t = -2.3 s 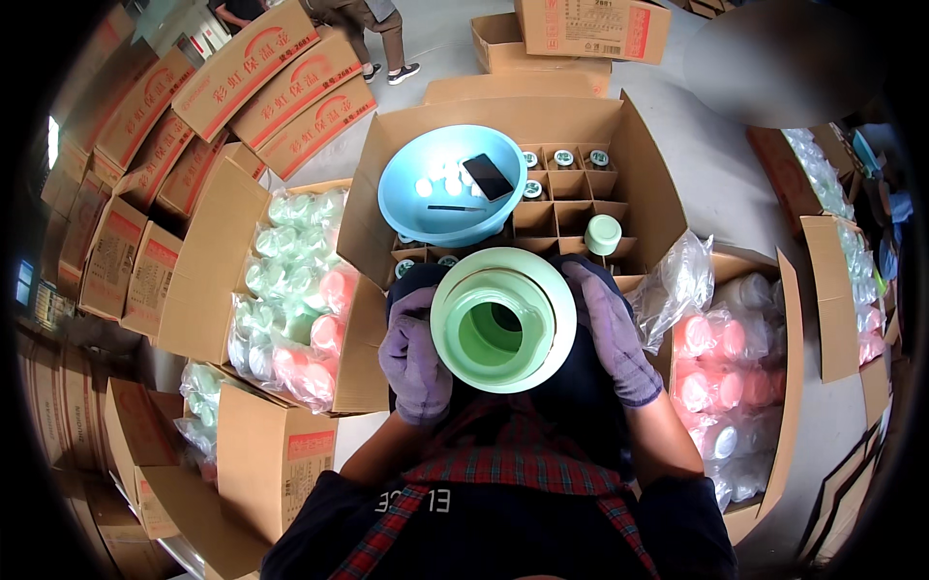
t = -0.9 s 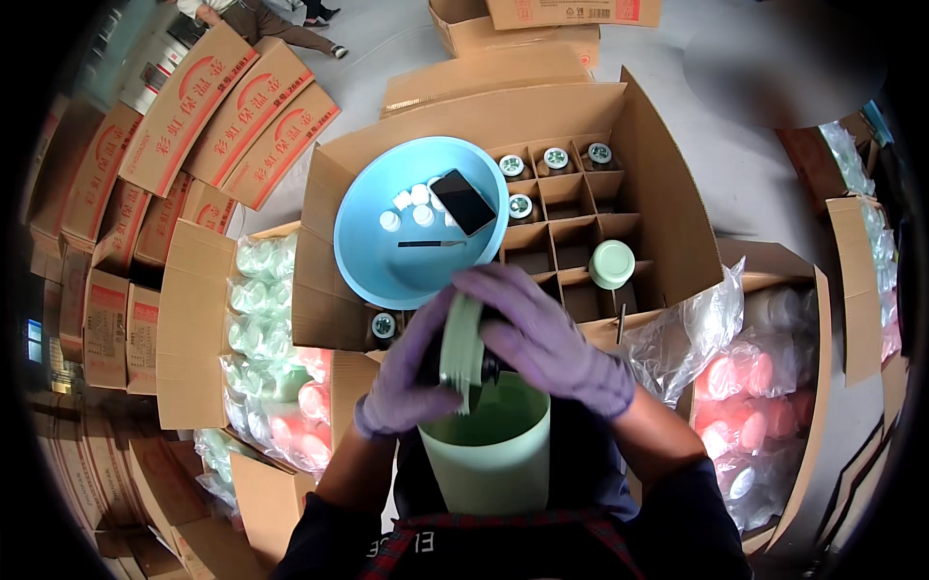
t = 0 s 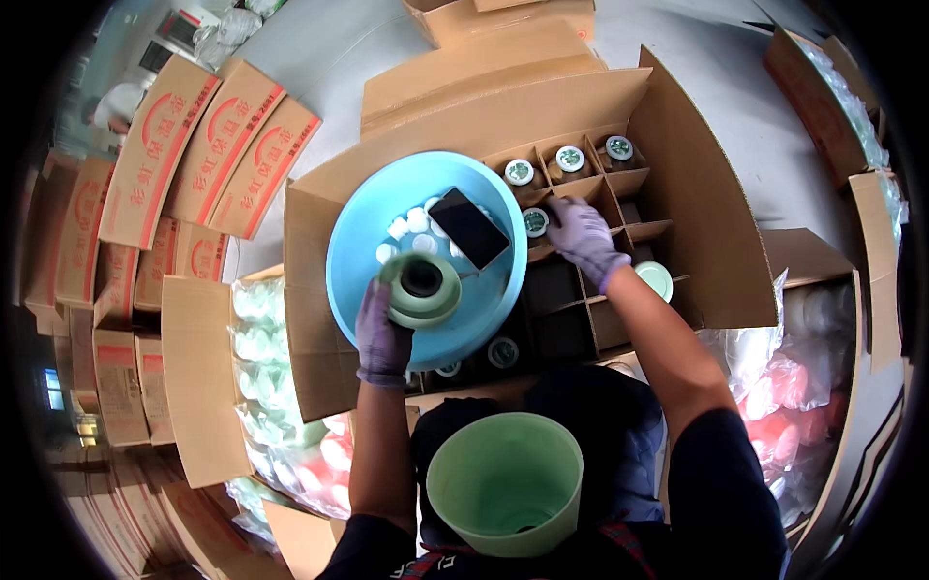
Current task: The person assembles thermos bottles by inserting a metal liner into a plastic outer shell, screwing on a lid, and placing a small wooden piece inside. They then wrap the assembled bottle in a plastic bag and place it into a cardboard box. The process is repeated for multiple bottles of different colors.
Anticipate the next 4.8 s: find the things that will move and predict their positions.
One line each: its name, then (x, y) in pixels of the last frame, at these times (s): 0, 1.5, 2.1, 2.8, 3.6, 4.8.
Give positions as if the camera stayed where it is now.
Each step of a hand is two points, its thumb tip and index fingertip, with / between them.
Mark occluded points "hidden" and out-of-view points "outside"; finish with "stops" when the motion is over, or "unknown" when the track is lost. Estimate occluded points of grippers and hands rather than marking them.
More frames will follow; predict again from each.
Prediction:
green thermos shell: (505, 484) (505, 484) (592, 520) (676, 545) (579, 524) (655, 472)
silver thermos liner: (534, 225) (634, 345) (650, 475) (648, 565) hidden hidden
white stopper: hidden hidden hidden hidden (367, 277) (515, 528)
left hand: (399, 291)/(399, 275) (437, 538)/(411, 458) outside/(473, 557) outside (382, 305)/(360, 282) (515, 535)/(506, 506)
right hand: (548, 221)/(548, 203) (765, 367)/(701, 310) (672, 515)/(671, 463) (643, 485)/(657, 442) (630, 579)/(637, 528) (745, 517)/(743, 466)

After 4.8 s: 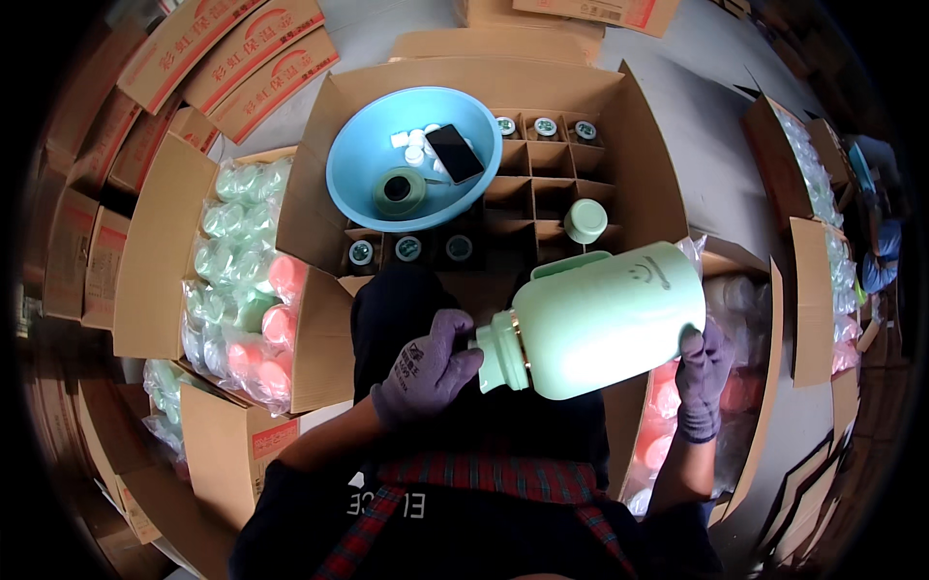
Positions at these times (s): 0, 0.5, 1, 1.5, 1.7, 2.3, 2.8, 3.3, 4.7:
green thermos shell: (595, 322) (475, 380) (473, 373) (473, 373) (473, 373) (473, 373) (482, 390) (486, 382) (494, 385)
green thermos base cap: (399, 191) (399, 191) (401, 198) (436, 191) (450, 187) (476, 260) (489, 317) (488, 322) (499, 322)
left hand: (473, 356)/(467, 321) (445, 369)/(458, 315) (402, 201)/(374, 183) (440, 207)/(411, 169) (476, 286)/(426, 138) (440, 335)/(462, 244) (446, 374)/(479, 341) (386, 272)/(409, 234) (429, 309)/(452, 258)
right hand: (687, 334)/(672, 322) (489, 350)/(479, 334) (593, 281)/(580, 277) (464, 254)/(447, 156) (462, 266)/(511, 133) (623, 237)/(598, 213) (551, 355)/(523, 329) (557, 361)/(569, 279) (542, 355)/(561, 269)

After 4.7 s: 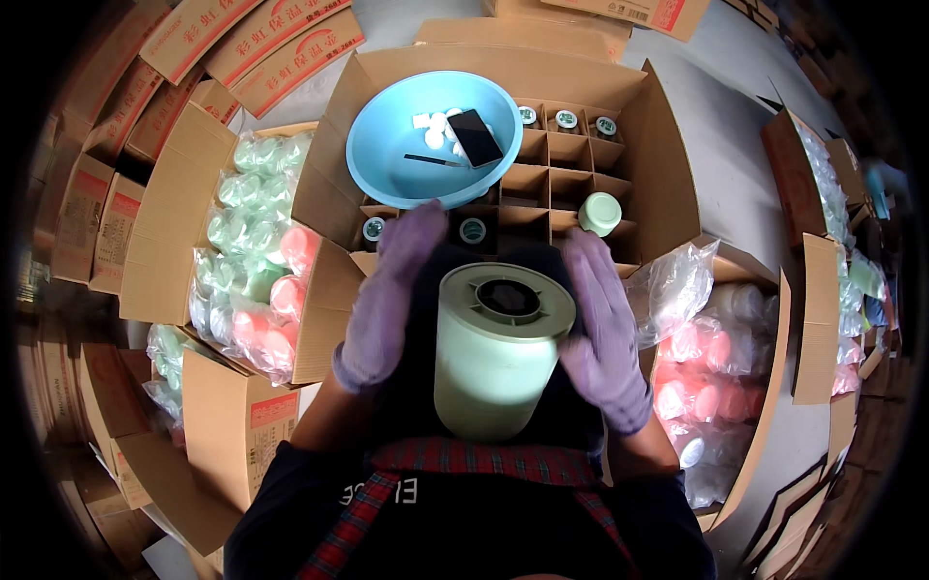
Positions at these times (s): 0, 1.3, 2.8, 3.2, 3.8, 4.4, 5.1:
green thermos shell: (496, 365) (479, 404) (496, 417) (461, 356) (487, 341) (478, 385) (475, 380)
green thermos base cap: (507, 300) (514, 393) (546, 417) (479, 300) hidden hidden hidden
green cup lid: (599, 213) (599, 213) (599, 213) (599, 213) (599, 206) (525, 324) (498, 290)
small wooden stick tool: hidden (609, 249) (588, 426) (645, 260) hidden hidden hidden
left hand: (438, 281)/(464, 233) (467, 340)/(476, 341) (467, 387)/(457, 382) (393, 362)/(416, 329) (463, 361)/(419, 343) (484, 455)/(474, 436) (483, 296)/(492, 249)
right hand: (546, 334)/(571, 250) (616, 251)/(611, 254) (637, 434)/(646, 411) (652, 256)/(658, 241) (581, 211)/(608, 182) (511, 331)/(523, 277) (598, 378)/(605, 354)

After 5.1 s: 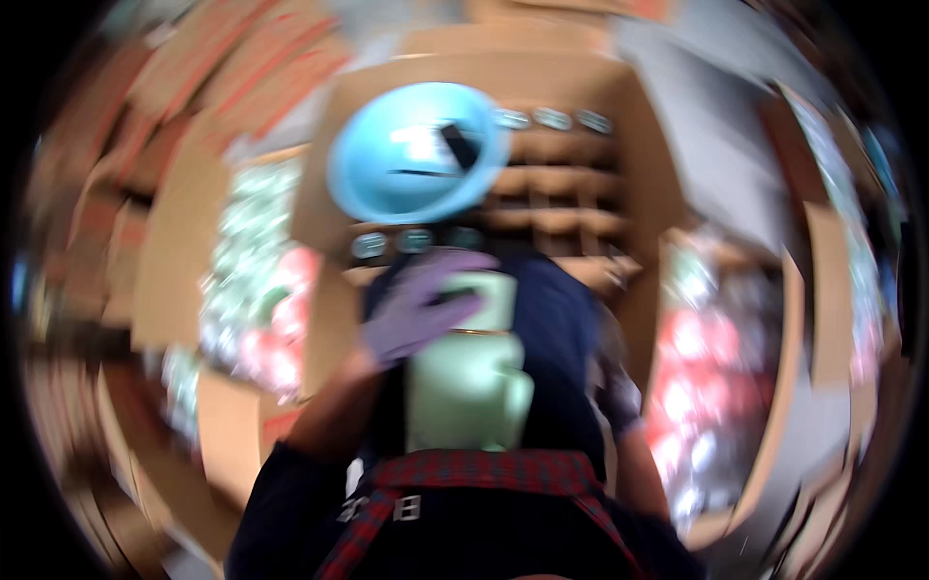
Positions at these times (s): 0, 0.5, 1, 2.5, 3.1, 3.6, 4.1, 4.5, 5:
clear plastic bag: hidden hidden hidden (717, 245) (535, 106) (541, 166) (472, 156) (464, 125) (494, 202)
clear plastic bag: hidden hidden hidden (711, 269) (560, 259) (591, 295) (716, 391) stops
left hand: (468, 306)/(475, 260) (363, 333)/(344, 313) (318, 362)/(318, 366) (424, 295)/(389, 186) (467, 112)/(469, 102) (473, 191)/(490, 166) (447, 115)/(438, 129) (418, 172)/(374, 70) (422, 211)/(433, 186)
right hand: (601, 384)/(607, 360) (610, 294)/(607, 285) (645, 284)/(645, 280) (703, 217)/(686, 189) (583, 238)/(607, 183) (622, 262)/(617, 244) (747, 382)/(770, 357) (518, 180)/(534, 135) (558, 222)/(553, 193)

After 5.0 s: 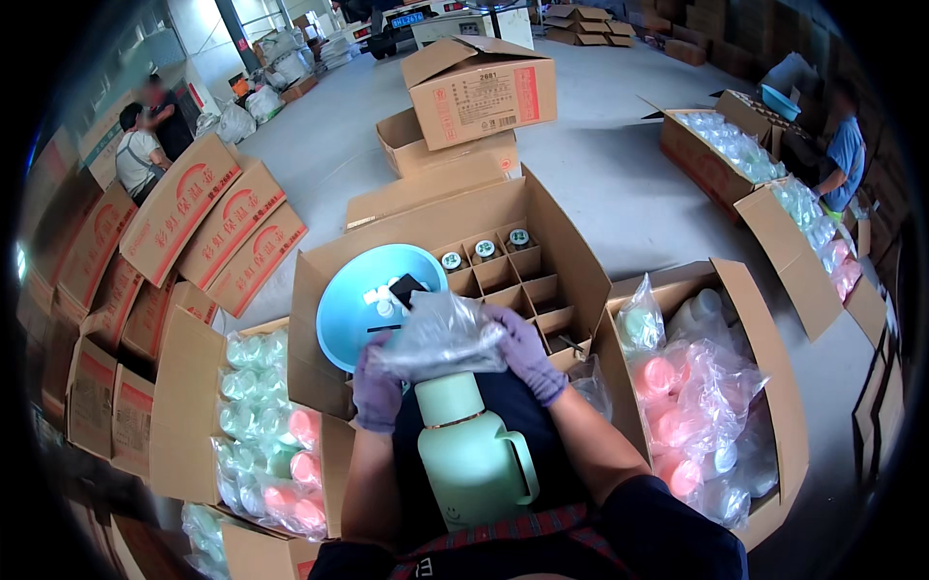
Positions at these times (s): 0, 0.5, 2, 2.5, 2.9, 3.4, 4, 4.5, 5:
green thermos shell: (473, 468) (482, 482) (684, 317) (669, 332) (665, 314) stops
green cup lid: (449, 397) (457, 409) (697, 290) (677, 322) (669, 309) stops
clear plastic bag: (440, 336) (456, 418) (689, 306) (670, 325) (664, 312) stops
white thermos shell: hidden hidden hidden hidden hidden hidden hidden (652, 281) (454, 464)
light gray cup lid: hidden hidden hidden hidden hidden hidden hidden (700, 377) (485, 528)
left hand: (386, 361)/(388, 339) (454, 525)/(448, 511) (452, 456)/(446, 434) (453, 438)/(453, 420) (457, 444)/(449, 418) (470, 430)/(461, 412) (387, 430)/(381, 414) (469, 404)/(446, 362) (419, 423)/(422, 401)
right hand: (490, 333)/(479, 313) (538, 458)/(536, 447) (683, 338)/(687, 342) (648, 357)/(651, 359) (698, 327)/(701, 323) (723, 324)/(724, 313) (723, 335)/(723, 332) (693, 342)/(691, 317) (471, 441)/(466, 386)

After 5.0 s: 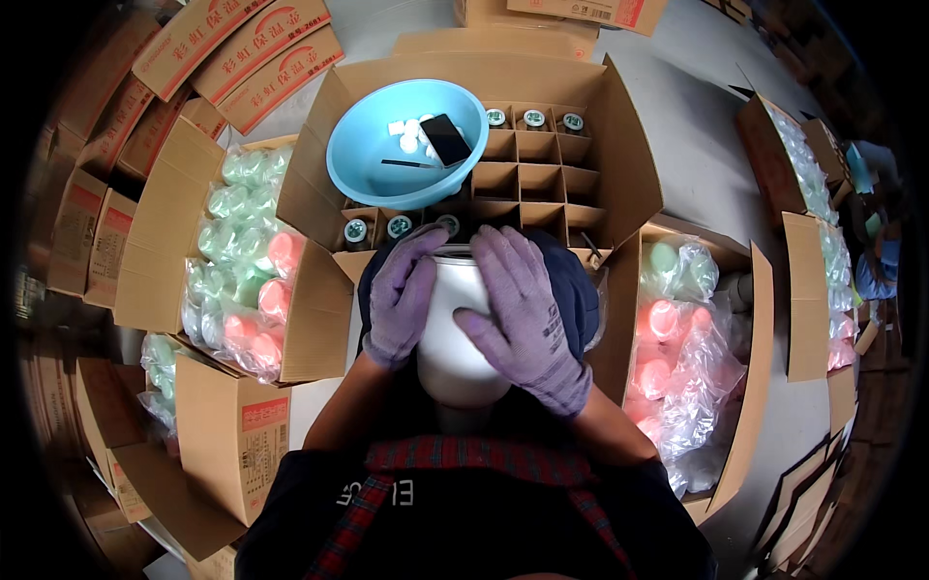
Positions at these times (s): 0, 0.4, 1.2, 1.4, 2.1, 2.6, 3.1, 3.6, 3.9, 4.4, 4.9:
white thermos shell: (462, 331) (463, 291) (459, 257) (459, 257) (459, 257) (459, 257) (456, 290) (302, 247) (318, 258) (455, 262) (477, 286)
light gray thermos base cap: (456, 252) (478, 258) (482, 218) (482, 168) (488, 170) (460, 173) (384, 163) stops
light gray cup lid: (462, 418) hidden hidden hidden hidden hidden hidden (525, 360) (645, 299) (662, 255) (692, 253)
left hand: (428, 269)/(439, 244) (383, 225)/(409, 195) (435, 210)/(472, 170) (467, 163)/(474, 144) (468, 176)/(465, 137) (441, 157)/(445, 147) (455, 326)/(423, 292) (230, 252)/(242, 243) (229, 269)/(252, 248) (346, 243)/(384, 225) (409, 265)/(419, 252)
right hand: (482, 308)/(500, 243) (528, 280)/(537, 232) (531, 172)/(505, 176) (498, 159)/(501, 121) (471, 174)/(488, 128) (522, 184)/(514, 197) (573, 277)/(561, 258) (494, 384)/(520, 343) (621, 313)/(679, 280) (648, 259)/(683, 236) (503, 355)/(543, 235)

